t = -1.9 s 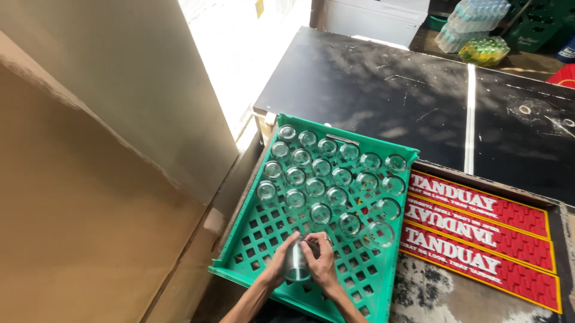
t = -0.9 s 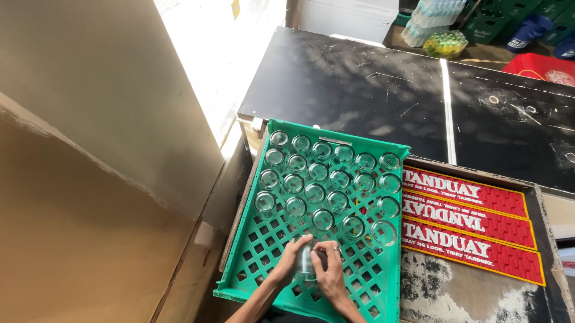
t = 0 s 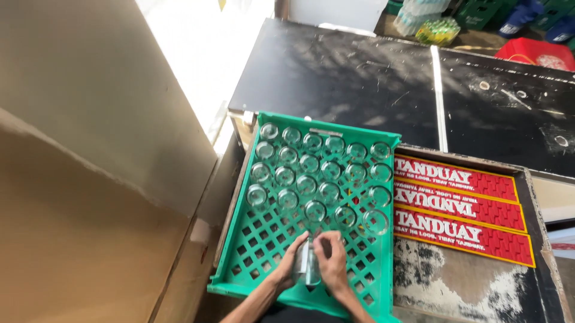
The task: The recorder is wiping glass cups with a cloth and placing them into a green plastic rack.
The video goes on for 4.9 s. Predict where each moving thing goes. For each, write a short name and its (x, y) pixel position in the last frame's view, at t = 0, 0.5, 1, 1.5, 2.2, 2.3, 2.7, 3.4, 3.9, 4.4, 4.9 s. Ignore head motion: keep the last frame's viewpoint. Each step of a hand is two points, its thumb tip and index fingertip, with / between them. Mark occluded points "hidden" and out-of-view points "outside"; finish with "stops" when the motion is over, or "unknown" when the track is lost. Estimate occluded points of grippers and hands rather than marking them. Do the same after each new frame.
left hand: (305, 235)/(316, 248) (302, 238)/(312, 247) (307, 239)/(315, 251) (304, 239)/(316, 251) (310, 243)/(310, 247) (311, 247)/(310, 252) (307, 245)/(315, 251) (304, 243)/(313, 249) (313, 252)/(311, 256) (302, 247)/(311, 250) (301, 247)/(311, 252)

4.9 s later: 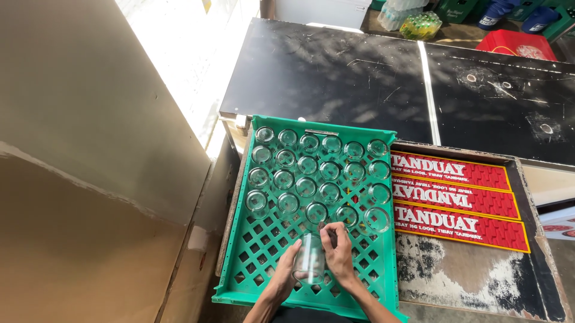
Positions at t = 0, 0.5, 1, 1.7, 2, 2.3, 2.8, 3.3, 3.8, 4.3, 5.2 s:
clear glass cup: (310, 259) (303, 257) (305, 257) (303, 257) (306, 261) (305, 257) (304, 264) (304, 265) (304, 265) (303, 258) (315, 234)
dark cloth: (332, 239) (320, 250) (326, 241) (322, 242) (325, 241) (323, 243) (323, 244) (321, 244) (320, 250) (322, 242) (329, 252)
left hand: (298, 242)/(307, 245) (305, 248)/(303, 249) (303, 249)/(306, 249) (296, 245)/(309, 251) (305, 252)/(312, 252) (299, 247)/(303, 248) (307, 254)/(308, 249) (302, 246)/(310, 254) (298, 242)/(309, 250) (303, 244)/(303, 245) (315, 220)/(319, 227)
right hand: (320, 233)/(324, 233) (311, 245)/(316, 242) (314, 236)/(319, 234) (310, 239)/(315, 237) (314, 237)/(318, 235) (311, 239)/(317, 237) (312, 238)/(317, 236) (311, 238)/(315, 236) (308, 244)/(313, 241) (312, 236)/(315, 234) (333, 230)/(335, 229)

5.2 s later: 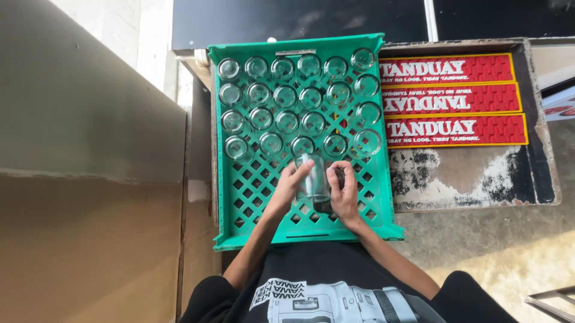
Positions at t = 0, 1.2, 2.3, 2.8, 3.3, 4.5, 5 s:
clear glass cup: (311, 178) (345, 125) stops
clear glass cup: (313, 124) (313, 124) (321, 125) (306, 192) (307, 201) (305, 206) (307, 211)
dark cloth: (328, 194) (335, 199) (333, 206) (315, 215) (316, 187) (320, 185) (322, 187)
left hand: (309, 163)/(315, 169) (353, 138)/(337, 111) (325, 143)/(335, 115) (301, 180)/(298, 165) (298, 180)/(309, 183) (299, 189)/(304, 192) (304, 191)/(308, 193)
right hand: (330, 170)/(332, 169) (337, 169)/(337, 172) (334, 172)/(333, 174) (319, 174)/(317, 174) (307, 183)/(310, 178) (309, 180)/(313, 177) (311, 181)/(315, 177)

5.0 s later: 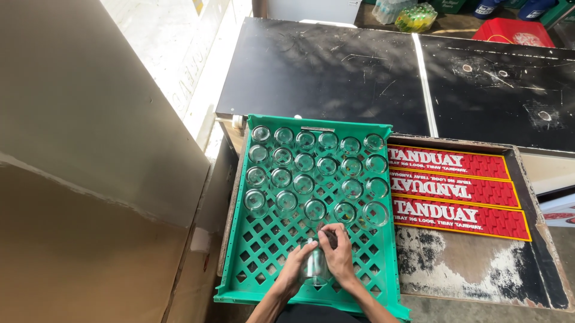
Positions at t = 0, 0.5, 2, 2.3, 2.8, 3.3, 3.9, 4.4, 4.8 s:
clear glass cup: (314, 263) (314, 260) (314, 260) (312, 259) (313, 261) (312, 258) (319, 220) (329, 172) (329, 180)
dark cloth: (330, 240) (327, 248) (330, 245) (329, 247) (331, 248) (331, 252) (320, 274) (322, 281) (321, 275)
left hand: (313, 243)/(316, 246) (310, 240)/(315, 246) (305, 242)/(311, 244) (311, 240)/(315, 246) (309, 241)/(314, 247) (304, 239)/(315, 247) (322, 212)/(310, 202) (341, 182)/(321, 159) (339, 193)/(319, 167)
right hand: (320, 233)/(324, 230) (317, 244)/(321, 239) (321, 237)/(326, 234) (319, 242)/(323, 238) (319, 245)/(323, 241) (322, 242)/(326, 239) (326, 235)/(322, 236) (318, 249)/(315, 250) (317, 245)/(315, 246)

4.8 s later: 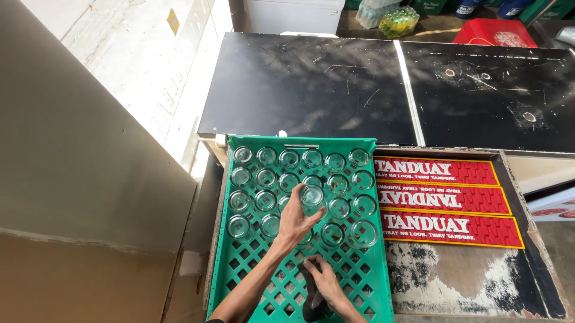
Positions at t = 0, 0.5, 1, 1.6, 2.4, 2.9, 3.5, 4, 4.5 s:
clear glass cup: (312, 198) (314, 207) (316, 212) stops
clear glass cup: (287, 205) (287, 205) (287, 205) (292, 204) (296, 289) (300, 286) (295, 287) (301, 286) (298, 283)
dark cloth: (313, 293) (316, 293) (317, 295) (318, 297) (310, 265) (311, 262) (311, 272) (316, 260) (315, 265)
left hand: (324, 210)/(302, 184) (322, 219)/(308, 193) (306, 219)/(297, 195) (304, 211)/(302, 191) (288, 255)/(293, 256) (291, 252)/(308, 258) (288, 259)/(305, 264) (296, 266)/(307, 269) (297, 267)/(304, 269)

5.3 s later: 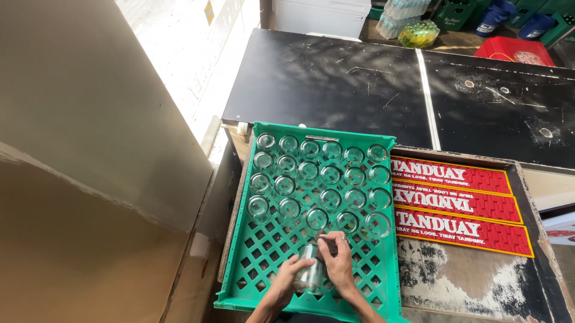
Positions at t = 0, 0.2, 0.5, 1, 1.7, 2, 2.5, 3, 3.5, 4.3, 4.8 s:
left hand: (312, 260)/(311, 255) (307, 252)/(305, 250) (314, 257)/(311, 250) (310, 254)/(307, 253) (302, 241)/(311, 246) (303, 241)/(314, 246) (301, 246)/(309, 249) (305, 247)/(311, 253) (298, 246)/(311, 255) (304, 249)/(313, 255) (306, 251)/(314, 258)
right hand: (321, 242)/(323, 240) (317, 246)/(318, 243) (317, 246)/(320, 241) (316, 243)/(319, 240) (312, 245)/(316, 241) (316, 240)/(319, 238) (314, 246)/(319, 242) (317, 240)/(320, 238) (310, 253)/(314, 248) (318, 245)/(322, 242) (314, 251)/(317, 246)

